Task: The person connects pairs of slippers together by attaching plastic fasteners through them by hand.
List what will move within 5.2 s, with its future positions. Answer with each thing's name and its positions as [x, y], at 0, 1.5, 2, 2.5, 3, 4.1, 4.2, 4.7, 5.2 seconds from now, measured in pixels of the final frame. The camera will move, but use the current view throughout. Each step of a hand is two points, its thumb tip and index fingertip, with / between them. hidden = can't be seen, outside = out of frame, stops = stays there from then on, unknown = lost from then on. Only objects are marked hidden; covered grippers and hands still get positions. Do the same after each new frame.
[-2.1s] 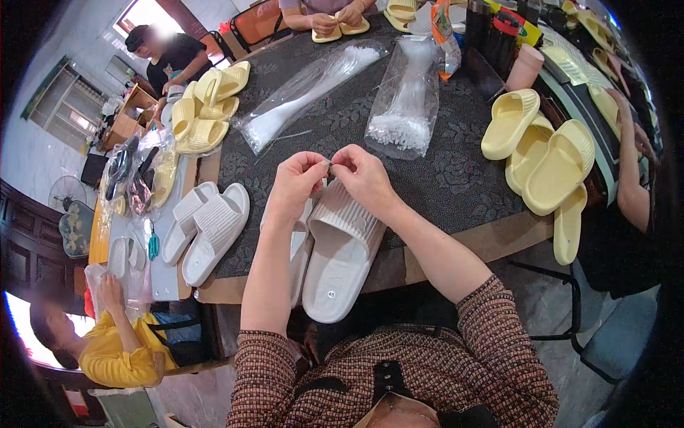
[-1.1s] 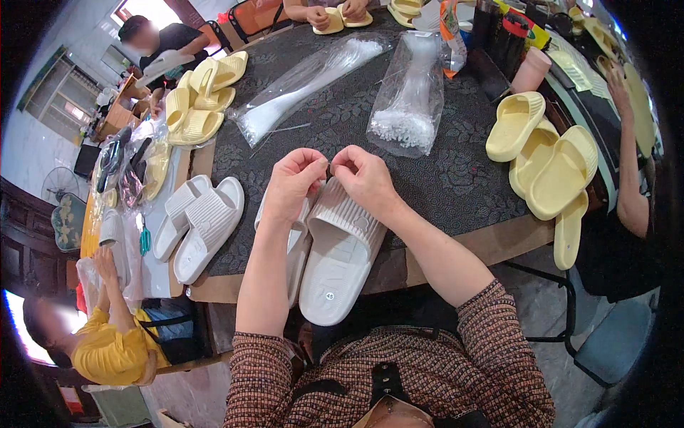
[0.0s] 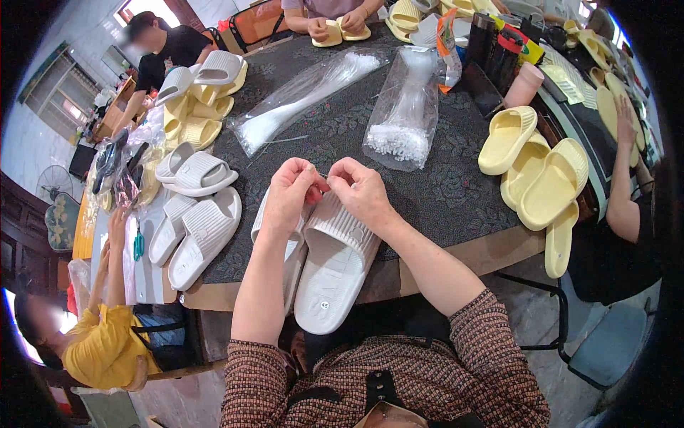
light grey ribbed slipper: [336, 257] [336, 257] [336, 257] [336, 257] [336, 257] [336, 257] [336, 257] [336, 257] [358, 227]
left hand: [312, 166]/[314, 172] [315, 169]/[319, 174] [316, 172]/[317, 177] [304, 167]/[308, 171] [304, 166]/[308, 171] [307, 164]/[311, 170] [307, 163]/[311, 169] [298, 159]/[301, 161] [268, 173]/[267, 168]
right hand: [334, 179]/[333, 178] [333, 180]/[332, 177] [330, 179]/[329, 176] [330, 179]/[330, 175] [318, 334]/[300, 352] [364, 427]/outside [369, 421]/outside [334, 293]/[317, 271] [346, 257]/[326, 233]

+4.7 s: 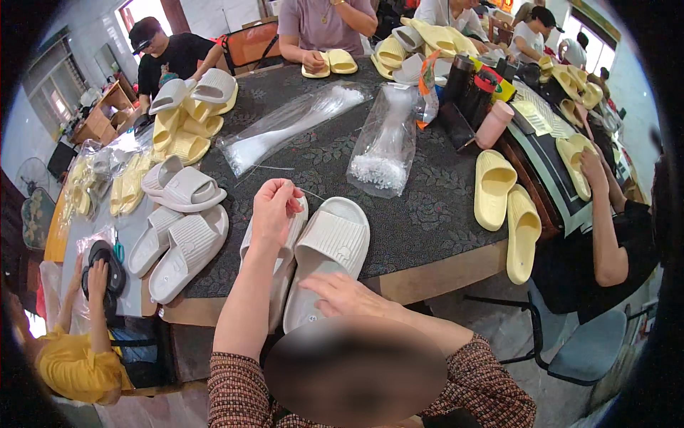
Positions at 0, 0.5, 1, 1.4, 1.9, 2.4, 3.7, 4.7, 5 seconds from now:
light grey ribbed slipper: [326, 257] [343, 248] [346, 255] [345, 251] [343, 245] [390, 218] [523, 207] stops
light grey ribbed slipper: [282, 260] [271, 259] [288, 258] [290, 258] [291, 258] [331, 251] [477, 165] stops
left hand: [289, 182]/[292, 184] [259, 194]/[256, 188] [247, 233]/[254, 231] [249, 218]/[253, 217] [251, 207]/[257, 208] [237, 205]/[243, 207] [256, 208]/[261, 211] [166, 190]/[158, 185] [176, 183]/[165, 182]
right hand: [322, 307]/[306, 285] [332, 274]/[315, 251] [317, 268]/[303, 239] [311, 259]/[300, 232] [304, 257]/[301, 240] [356, 248]/[364, 246] [380, 195]/[384, 187] [384, 180]/[384, 180] [387, 182]/[387, 183]

